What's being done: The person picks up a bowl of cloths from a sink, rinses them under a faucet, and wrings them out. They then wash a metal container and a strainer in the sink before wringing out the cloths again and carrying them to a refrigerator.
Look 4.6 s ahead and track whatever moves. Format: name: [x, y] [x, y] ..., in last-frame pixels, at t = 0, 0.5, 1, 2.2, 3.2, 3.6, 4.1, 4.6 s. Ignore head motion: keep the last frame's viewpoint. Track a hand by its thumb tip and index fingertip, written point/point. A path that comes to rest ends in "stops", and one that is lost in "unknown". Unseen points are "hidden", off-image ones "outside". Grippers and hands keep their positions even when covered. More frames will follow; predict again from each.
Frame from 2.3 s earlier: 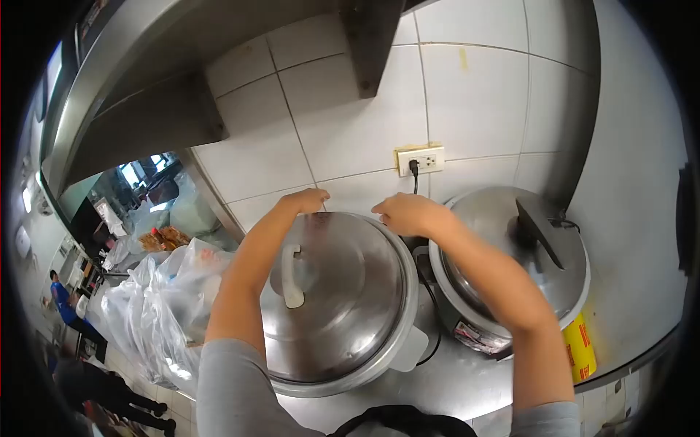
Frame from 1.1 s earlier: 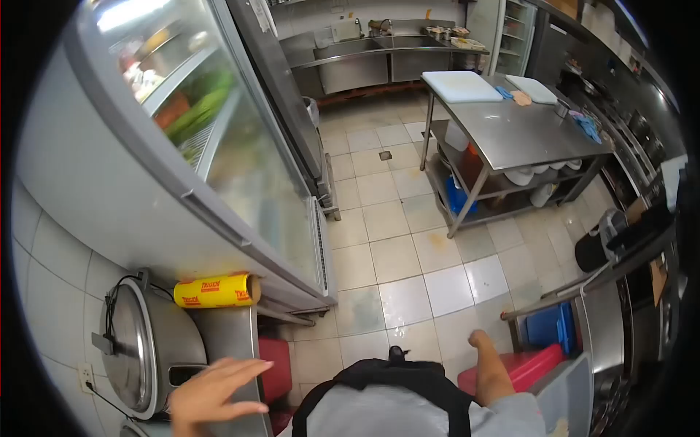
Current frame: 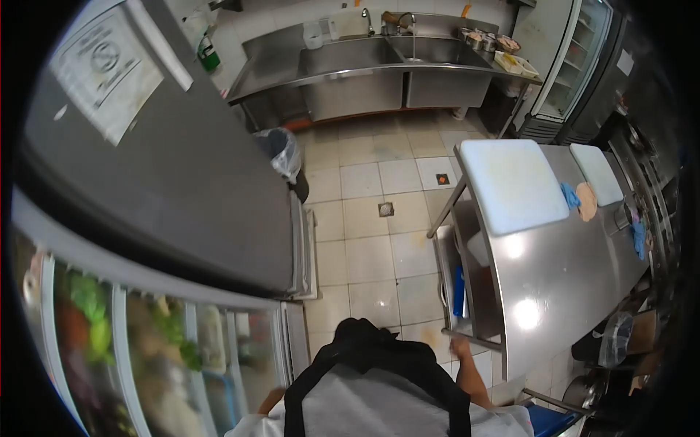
small steel bowl: hidden hidden hidden [460, 79] [474, 81] [465, 42] [450, 69] [428, 107]
pink cloth: hidden hidden hidden [459, 79] [473, 82] [464, 42] [448, 68] [425, 105]
green cloth: hidden hidden hidden [465, 78] [465, 73] [455, 29] [447, 59] [435, 99]
left hand: [287, 381]/[285, 375] [300, 219]/[299, 221] [310, 197]/[307, 194] [331, 64]/[327, 57] [327, 75]/[325, 73] [348, 52]/[349, 49] unknown
right hand: [450, 336]/[448, 343] [430, 273]/[432, 275] [409, 161]/[412, 164] [448, 75]/[447, 80] [466, 84]/[465, 84] [463, 48]/[463, 50] unknown

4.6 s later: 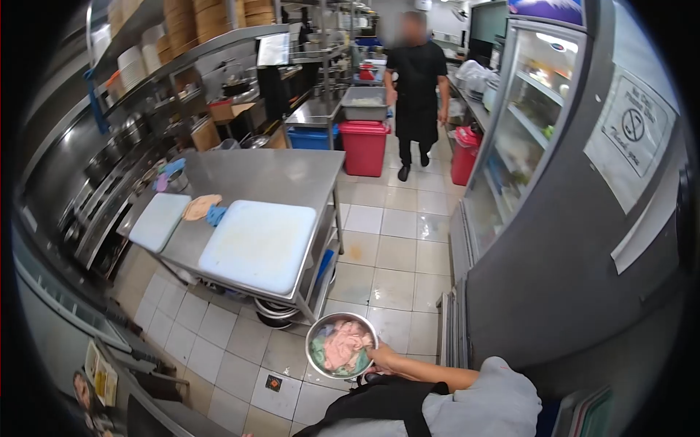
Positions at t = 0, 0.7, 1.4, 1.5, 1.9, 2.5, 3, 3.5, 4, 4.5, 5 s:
small steel bowl: [341, 345] [439, 343] [316, 359] [347, 357] outside outside outside stops
pink cloth: [346, 345] [446, 344] [316, 360] [349, 361] outside outside hidden hidden hidden hidden outside
green cloth: [320, 352] [418, 342] [334, 372] [375, 361] outside outside outside stops
blue-purple cloth: hidden [443, 322] [287, 357] [311, 363] outside outside hidden hidden hidden hidden hidden
left hand: outside/[248, 434] [307, 360]/[307, 352] outside unknown
right hand: [366, 355]/[365, 338] [451, 365]/[457, 350] [348, 357]/[336, 349] [384, 342]/[364, 337] outside outside unknown

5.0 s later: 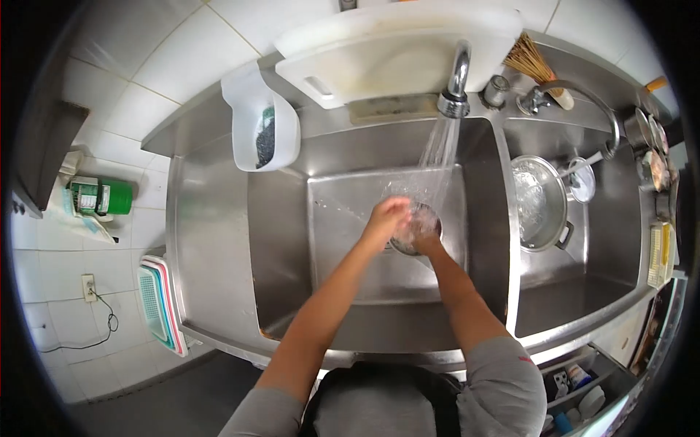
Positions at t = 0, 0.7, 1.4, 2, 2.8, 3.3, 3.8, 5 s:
pink cloth: [419, 225] [429, 221] [445, 222] [424, 214] [437, 223] [448, 228] [440, 225] [436, 236]
left hand: [406, 209]/[409, 201] [440, 215]/[433, 214] [456, 215]/[447, 215] [447, 210]/[434, 210] [435, 202]/[430, 210] [413, 205]/[404, 203] [426, 182]/[423, 193] [441, 196]/[434, 200]
right hand: [407, 234]/[411, 222] [428, 205]/[413, 212] [428, 203]/[416, 206] [449, 199]/[435, 192] [409, 212]/[409, 218] [444, 225]/[450, 219] [433, 194]/[422, 194] [436, 190]/[419, 196]

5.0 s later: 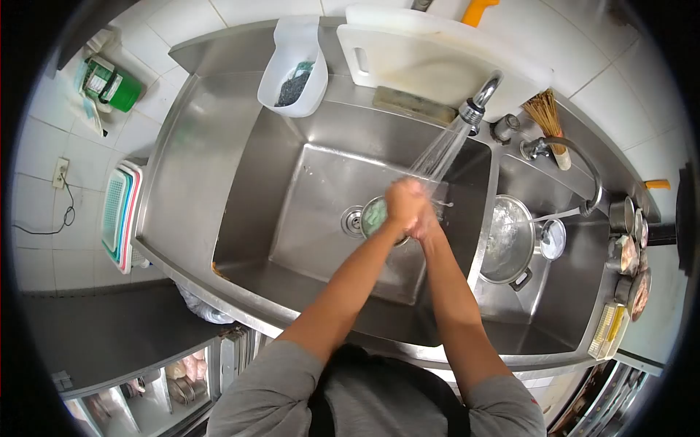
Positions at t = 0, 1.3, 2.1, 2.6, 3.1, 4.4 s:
pink cloth: [417, 219] [413, 208] [410, 200] [420, 207] [425, 202] [189, 256]
left hand: [427, 194]/[420, 196] [412, 217]/[410, 202] [398, 170]/[408, 179] [427, 183]/[428, 179] [429, 189]/[429, 191] [193, 244]/[178, 238]
right hand: [425, 188]/[408, 188] [422, 187]/[421, 192] [420, 185]/[422, 186] [424, 194]/[401, 198] [434, 190]/[415, 190] [385, 240]/[389, 236]

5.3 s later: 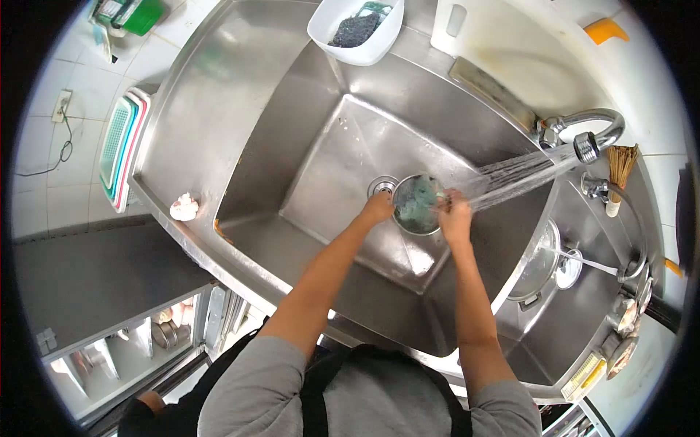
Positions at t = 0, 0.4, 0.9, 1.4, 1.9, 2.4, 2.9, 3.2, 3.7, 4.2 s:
small steel bowl: [418, 204] [421, 203] [411, 210] [389, 216] [392, 214] [373, 211] [346, 202] [330, 189] [326, 173] [359, 181]
green cloth: [417, 202] [415, 203] [446, 209] [417, 209] [424, 209] [451, 242] [445, 241] [453, 248] [453, 258] [472, 250]
blue-purple cloth: hidden hidden [407, 216] [386, 210] [393, 209] [437, 234] [432, 249] [437, 250] [437, 252] [451, 237]
left hand: [394, 207]/[392, 199] [397, 214]/[397, 214] [390, 218]/[390, 212] [372, 218]/[372, 211] [369, 211]/[370, 203] [355, 207]/[360, 200] [324, 200]/[327, 191] [299, 190]/[298, 188] [318, 195]/[320, 195] [353, 188]/[356, 180]
right hand: [440, 201]/[446, 195] [411, 223]/[420, 210] [461, 216]/[467, 210] [405, 217]/[420, 213] [411, 219]/[424, 223] [443, 246]/[457, 246] [441, 255]/[454, 252] [447, 256]/[462, 252] [448, 262]/[463, 258] [462, 248]/[478, 244]

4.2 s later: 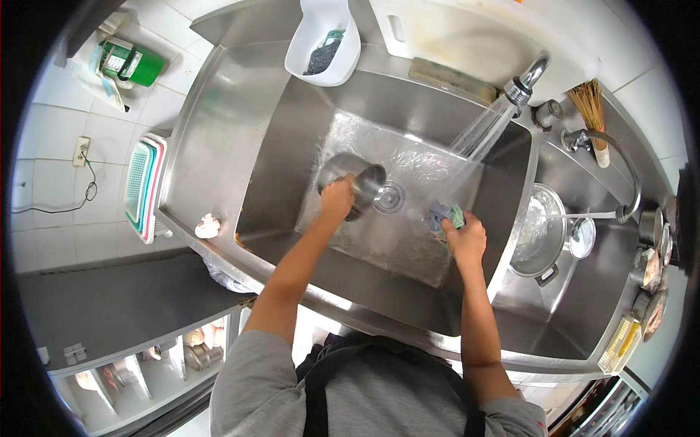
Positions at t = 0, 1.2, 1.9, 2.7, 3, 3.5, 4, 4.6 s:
small steel bowl: [352, 184] [415, 206] stops
green cloth: [455, 220] [419, 206] [420, 200] [445, 184] [439, 194] [423, 196] [423, 196] [417, 203]
blue-purple cloth: [439, 215] hidden hidden [401, 197] [401, 197] [401, 197] [401, 197] hidden
left hand: [348, 189]/[349, 182] [445, 187]/[446, 180] [418, 185]/[420, 186] [448, 174]/[441, 169] [434, 172]/[431, 172] [395, 195]/[396, 191] [383, 198]/[385, 194] [399, 207]/[400, 203]
right hand: [447, 221]/[465, 216] [448, 173]/[438, 173] [436, 192]/[437, 193] [441, 165]/[427, 165] [450, 181]/[439, 183] [468, 231]/[461, 217] [527, 233]/[513, 238] [412, 215]/[420, 205]

